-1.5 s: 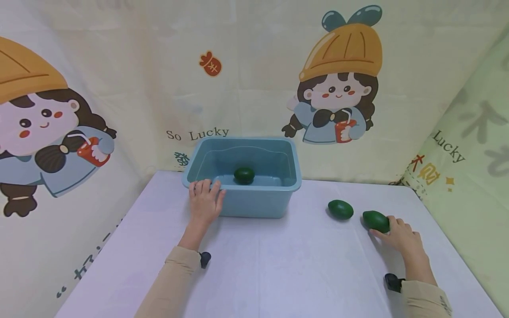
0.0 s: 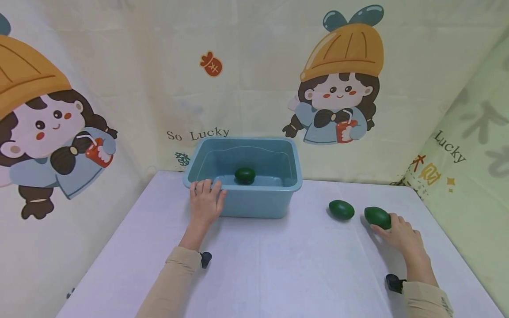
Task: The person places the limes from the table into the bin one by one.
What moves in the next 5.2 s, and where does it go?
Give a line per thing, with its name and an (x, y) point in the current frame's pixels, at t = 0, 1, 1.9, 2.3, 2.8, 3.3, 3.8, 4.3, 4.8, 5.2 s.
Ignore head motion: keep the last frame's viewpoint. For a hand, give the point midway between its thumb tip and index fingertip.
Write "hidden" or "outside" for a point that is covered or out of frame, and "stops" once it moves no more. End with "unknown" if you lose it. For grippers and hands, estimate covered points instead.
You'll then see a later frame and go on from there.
green lime: (378, 217) (377, 212) (369, 202) (365, 199) (362, 195) (353, 188) (347, 184) (341, 181) (338, 179) (334, 177)
right hand: (385, 224) (385, 217) (376, 208) (372, 205) (369, 200) (360, 192) (354, 189) (348, 186) (344, 183) (340, 181)

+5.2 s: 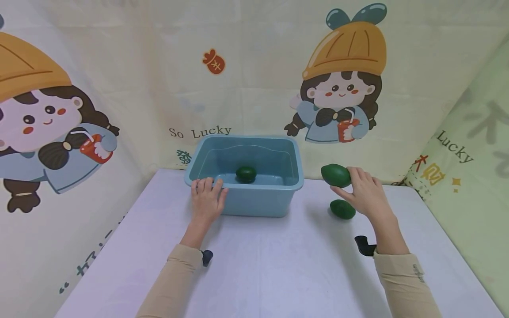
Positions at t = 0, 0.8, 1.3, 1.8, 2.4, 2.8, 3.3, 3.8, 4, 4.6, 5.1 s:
green lime: (336, 176) (324, 170) (317, 167) (310, 165) (300, 162) (294, 157) (286, 153) (281, 154) (279, 155) (274, 155) (268, 155)
right hand: (342, 180) (329, 174) (321, 172) (314, 171) (304, 168) (298, 166) (291, 165) (285, 164) (283, 164) (277, 163) (271, 164)

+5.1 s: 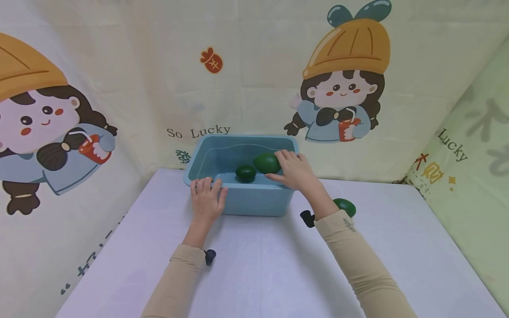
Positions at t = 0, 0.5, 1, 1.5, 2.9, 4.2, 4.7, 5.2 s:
green lime: (267, 163) (266, 165) (260, 179) stops
right hand: (271, 165) (267, 167) (268, 166) (272, 166) (305, 171) (332, 184) (340, 190) (344, 197)

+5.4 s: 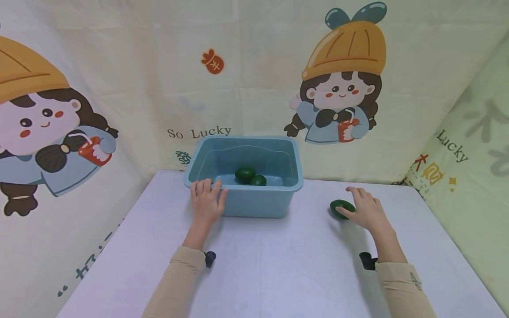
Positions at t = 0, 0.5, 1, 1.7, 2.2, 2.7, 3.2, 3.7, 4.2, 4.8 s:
green lime: (342, 209) (342, 209) (342, 209) (343, 207) (343, 207) (342, 207) (342, 207) (342, 204) (342, 202) (342, 199)
right hand: (344, 200) (345, 205) (348, 208) (347, 211) (348, 213) (347, 212) (347, 213) (347, 211) (347, 210) (348, 206)

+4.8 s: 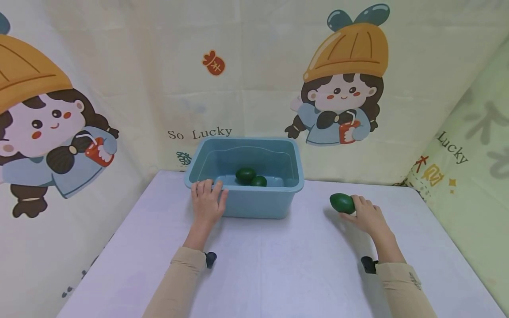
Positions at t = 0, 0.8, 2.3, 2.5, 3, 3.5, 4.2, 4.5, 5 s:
green lime: (343, 203) (341, 199) (335, 186) (334, 185) (332, 180) (326, 177) (319, 172) (315, 171) (307, 168)
right hand: (348, 208) (346, 205) (340, 193) (338, 190) (336, 186) (331, 183) (323, 177) (319, 175) (311, 172)

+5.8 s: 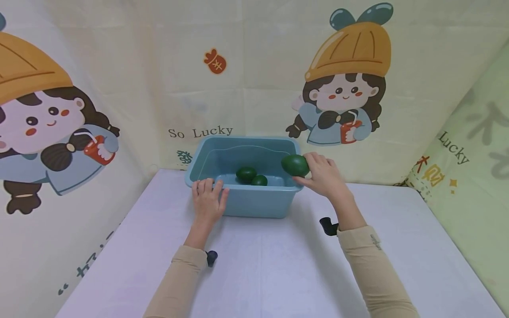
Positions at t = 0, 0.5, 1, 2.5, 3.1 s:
green lime: (296, 165) (289, 166) (282, 165) (268, 184) (268, 184)
right hand: (299, 170) (292, 169) (284, 169) stops

